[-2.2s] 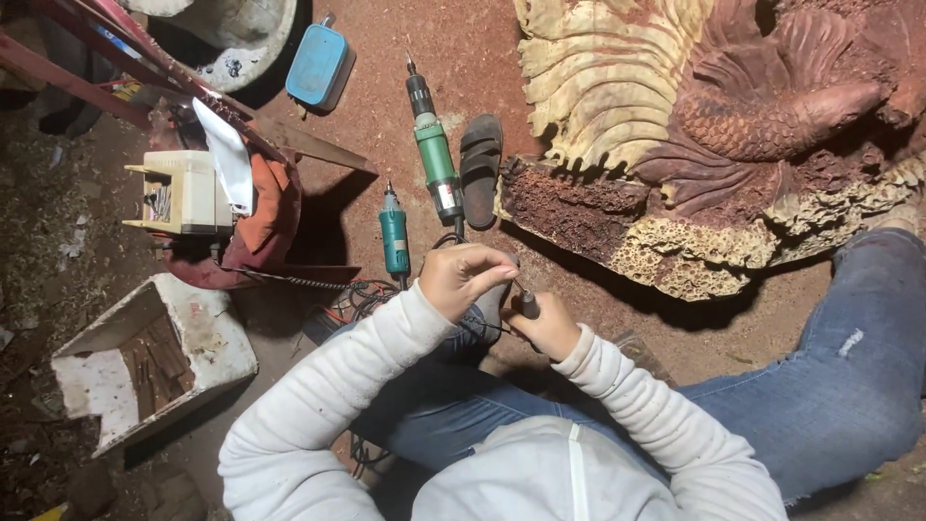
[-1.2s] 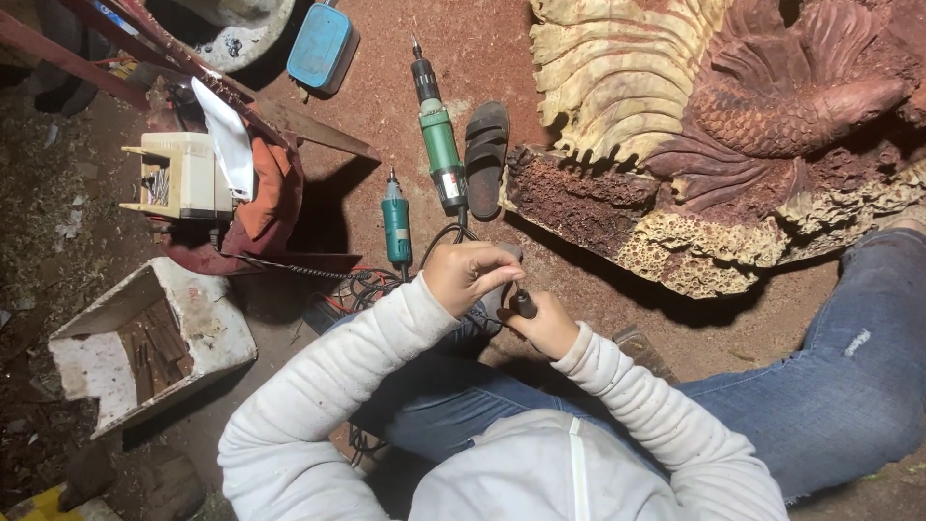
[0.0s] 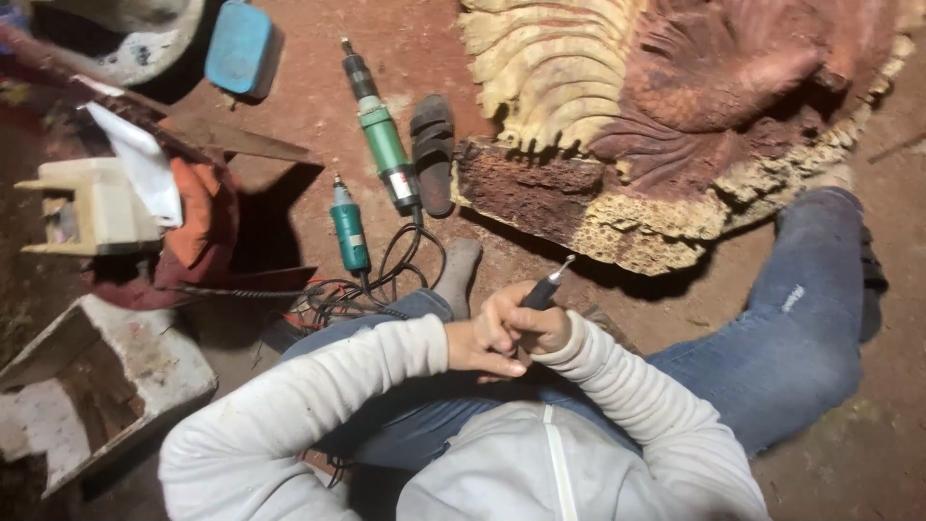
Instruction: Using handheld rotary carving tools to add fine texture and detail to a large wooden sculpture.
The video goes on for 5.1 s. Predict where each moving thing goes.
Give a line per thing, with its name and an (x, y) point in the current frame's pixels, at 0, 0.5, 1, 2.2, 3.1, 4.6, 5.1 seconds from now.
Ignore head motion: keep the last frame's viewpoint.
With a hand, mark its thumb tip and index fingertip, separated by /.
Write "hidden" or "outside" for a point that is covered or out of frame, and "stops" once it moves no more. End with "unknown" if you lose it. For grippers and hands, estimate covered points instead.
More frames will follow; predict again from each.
black pen-style rotary carving tool: (532, 301) (526, 280) (549, 290) (579, 275) (574, 263) (577, 231) (568, 230)
left hand: (517, 366)/(505, 364) (244, 266)/(240, 266) (182, 260)/(159, 269) (85, 281)/(76, 279) (230, 227)/(205, 210) (574, 247)/(581, 222) (567, 244)/(574, 217)
right hand: (507, 316)/(518, 337) (530, 247)/(538, 276) (542, 251)/(557, 273) (574, 238)/(575, 250) (588, 219)/(570, 236) (593, 210)/(572, 217) (591, 205)/(574, 211)

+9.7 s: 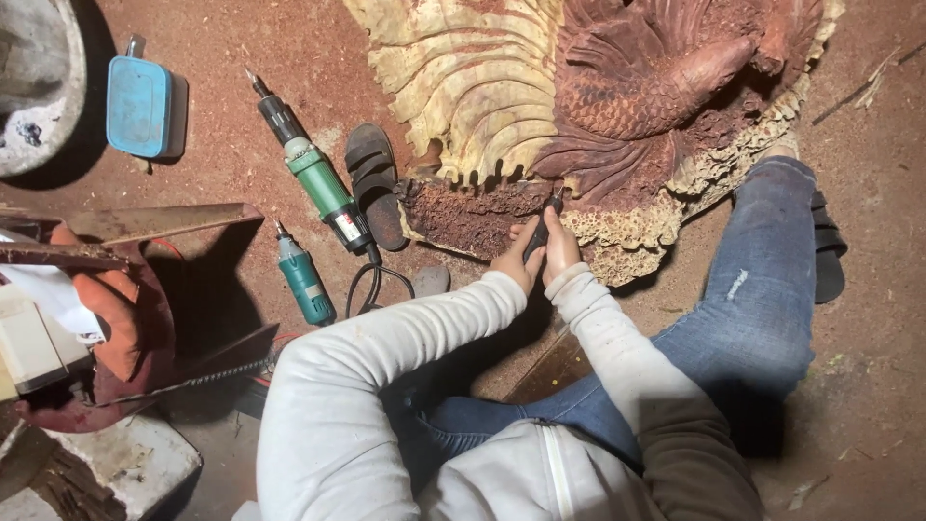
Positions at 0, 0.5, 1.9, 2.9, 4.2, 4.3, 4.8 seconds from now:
black pen-style rotary carving tool: (540, 233) (541, 232) (539, 231) (538, 225) (514, 243) (514, 247) (530, 235)
left hand: (545, 251)/(540, 221) (548, 247)/(545, 217) (546, 245)/(541, 214) (543, 241)/(539, 210) (515, 263)/(519, 227) (516, 266)/(519, 228) (531, 255)/(529, 221)

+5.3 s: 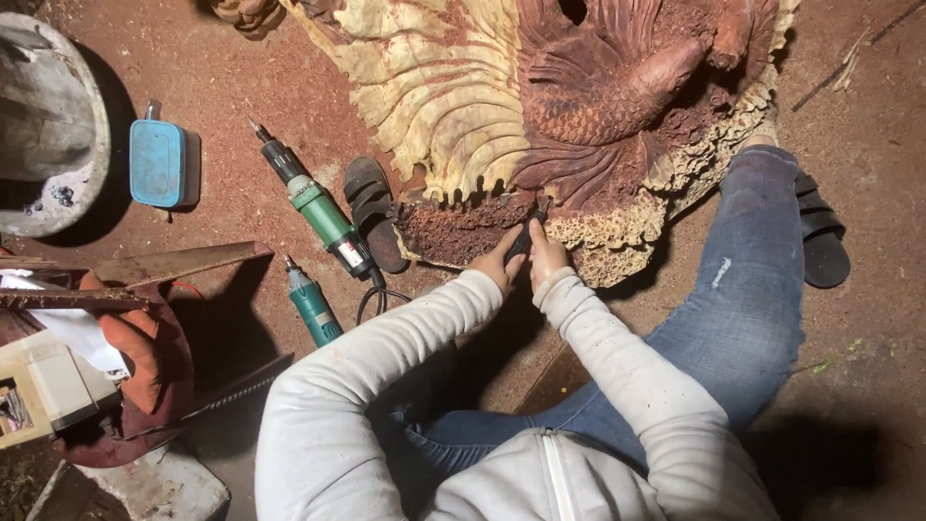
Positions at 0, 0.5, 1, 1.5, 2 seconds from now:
right hand: (536, 217)/(529, 241) (541, 224)/(530, 236) (539, 222)/(530, 241) (532, 220)/(525, 239) (556, 224)/(542, 244)

